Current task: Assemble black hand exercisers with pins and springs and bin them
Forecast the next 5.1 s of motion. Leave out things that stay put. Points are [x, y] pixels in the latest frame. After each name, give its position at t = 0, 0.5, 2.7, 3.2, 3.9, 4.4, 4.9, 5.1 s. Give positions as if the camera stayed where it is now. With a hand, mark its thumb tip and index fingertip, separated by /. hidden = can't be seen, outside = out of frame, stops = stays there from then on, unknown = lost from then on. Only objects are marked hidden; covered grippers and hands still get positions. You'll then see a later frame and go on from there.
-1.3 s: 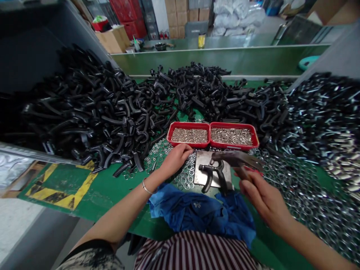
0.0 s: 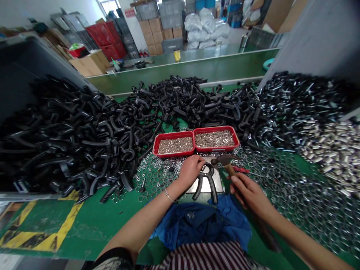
wooden-handled claw hammer: [243, 192] [249, 176] [250, 208] stops
black hand exerciser: [206, 181] [204, 181] [113, 223] stops
short black exerciser handle: hidden hidden [137, 173] [137, 170] [190, 176] [187, 176] [190, 175] [191, 175]
silver coil spring: hidden hidden hidden hidden [279, 147] [214, 163] [204, 173] [203, 174]
left hand: [205, 162]/[204, 164] [207, 177]/[205, 171] [136, 184]/[143, 182] [143, 173]/[142, 171] [198, 179]/[197, 175] [197, 177]/[196, 174] [200, 176]/[199, 173] [200, 177]/[200, 174]
right hand: [232, 178]/[230, 182] [232, 170]/[228, 169] [247, 189]/[241, 185] [302, 152]/[300, 149] [284, 149]/[278, 143] [219, 167]/[213, 161] [202, 175]/[203, 174] [204, 175]/[202, 174]

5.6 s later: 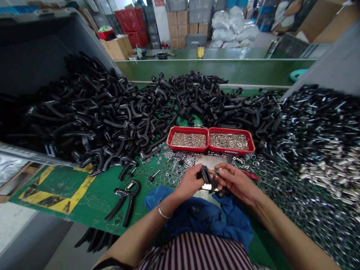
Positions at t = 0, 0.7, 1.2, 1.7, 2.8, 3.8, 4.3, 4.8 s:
short black exerciser handle: [205, 175] [200, 169] [214, 181] [193, 164] [211, 182] [208, 175] [209, 180] [209, 176]
silver coil spring: [217, 173] [226, 167] [218, 169] [193, 151] [213, 174] [204, 155] [204, 157] [209, 164]
adjusting screw with black knob: hidden hidden hidden hidden hidden [267, 163] [220, 172] [217, 175]
left hand: [212, 176]/[213, 174] [201, 177]/[202, 164] [220, 187]/[216, 176] [201, 157]/[199, 162] [221, 176]/[221, 177] [212, 157]/[213, 163] [213, 161]/[215, 166] [214, 165]/[212, 169]
right hand: [220, 171]/[216, 169] [225, 168]/[225, 165] [217, 169]/[217, 168] [258, 188]/[255, 186] [221, 182]/[216, 184] [273, 171]/[268, 165] [226, 178]/[225, 173] [217, 170]/[214, 184]

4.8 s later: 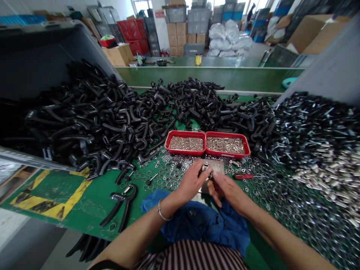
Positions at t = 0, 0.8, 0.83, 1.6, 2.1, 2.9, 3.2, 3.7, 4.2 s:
wooden-handled claw hammer: [260, 220] [260, 220] [260, 220] [260, 220] [256, 212] [252, 196] [255, 197] [249, 197] [250, 195]
silver coil spring: [205, 167] [201, 174] [200, 172] [209, 173] [214, 173] [214, 171] [214, 171] [213, 172] [218, 179]
adjusting screw with black knob: [213, 178] [208, 183] [209, 182] hidden hidden hidden hidden hidden hidden
left hand: [210, 168]/[208, 171] [206, 173]/[207, 175] [205, 173]/[206, 175] [217, 176]/[213, 172] [213, 144]/[214, 146] [209, 167]/[207, 169] [212, 173]/[210, 169] [212, 185]/[207, 162] [201, 169]/[202, 157]
right hand: [213, 173]/[210, 186] [209, 184]/[207, 194] [208, 185]/[207, 191] [225, 196]/[221, 195] [249, 219]/[244, 208] [241, 193]/[240, 196] [242, 195]/[241, 197] [237, 184]/[235, 187] [223, 179]/[223, 180]

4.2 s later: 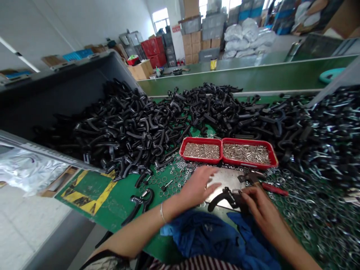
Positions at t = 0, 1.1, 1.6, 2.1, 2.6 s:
short black exerciser handle: [223, 197] [226, 194] [237, 219] [239, 223] [242, 226]
hooked black exerciser handle: hidden [172, 126] [218, 203] [222, 207] [228, 212]
silver coil spring: [237, 192] [242, 187] [236, 191] [236, 191] [245, 208]
left hand: [217, 180]/[218, 167] [176, 133]/[176, 129] [220, 192]/[225, 198] unknown
right hand: [244, 194]/[244, 195] [242, 187]/[236, 182] [236, 196]/[237, 198] [236, 198]/[237, 201] [242, 211]/[237, 214]

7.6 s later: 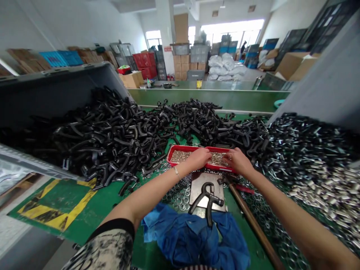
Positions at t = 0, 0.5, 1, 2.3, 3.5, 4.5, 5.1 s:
wooden-handled claw hammer: [247, 214] [247, 214] [247, 214] [246, 204] [245, 235] stops
silver coil spring: [212, 190] [212, 190] [212, 190] hidden [204, 184] stops
red-handled screwdriver: [248, 191] [248, 191] [248, 191] hidden [246, 184] [212, 181] [204, 176]
left hand: [208, 159]/[207, 160] [214, 158]/[212, 160] [215, 157]/[216, 157] [213, 200]/[210, 197] [200, 195]/[199, 186] [205, 197]/[199, 186] [204, 195]/[199, 185]
right hand: [223, 159]/[224, 161] [222, 154]/[221, 156] [217, 183]/[217, 184] [236, 195]/[236, 189] [250, 188]/[253, 190] [208, 181]/[210, 182] [200, 181]/[205, 180]

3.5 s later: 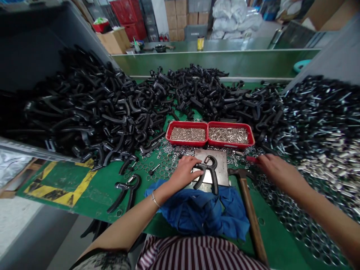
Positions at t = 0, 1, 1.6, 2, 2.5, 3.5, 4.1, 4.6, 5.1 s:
red-handled screwdriver: [253, 160] [218, 158] [208, 153] [251, 145] hidden hidden [261, 171] stops
left hand: [203, 172]/[202, 163] [208, 173]/[203, 163] [208, 171]/[202, 162] [206, 170]/[202, 159] [180, 134]/[180, 135] [208, 164]/[205, 164] [206, 168]/[208, 165] [193, 142]/[195, 143] [189, 131]/[191, 132]
right hand: [258, 164]/[260, 166] [213, 158]/[215, 158] [204, 158]/[209, 157] [245, 150]/[248, 153] [213, 141]/[215, 142] [195, 131]/[194, 132] [201, 137]/[201, 138] [209, 165]/[208, 167] [209, 166]/[210, 167]

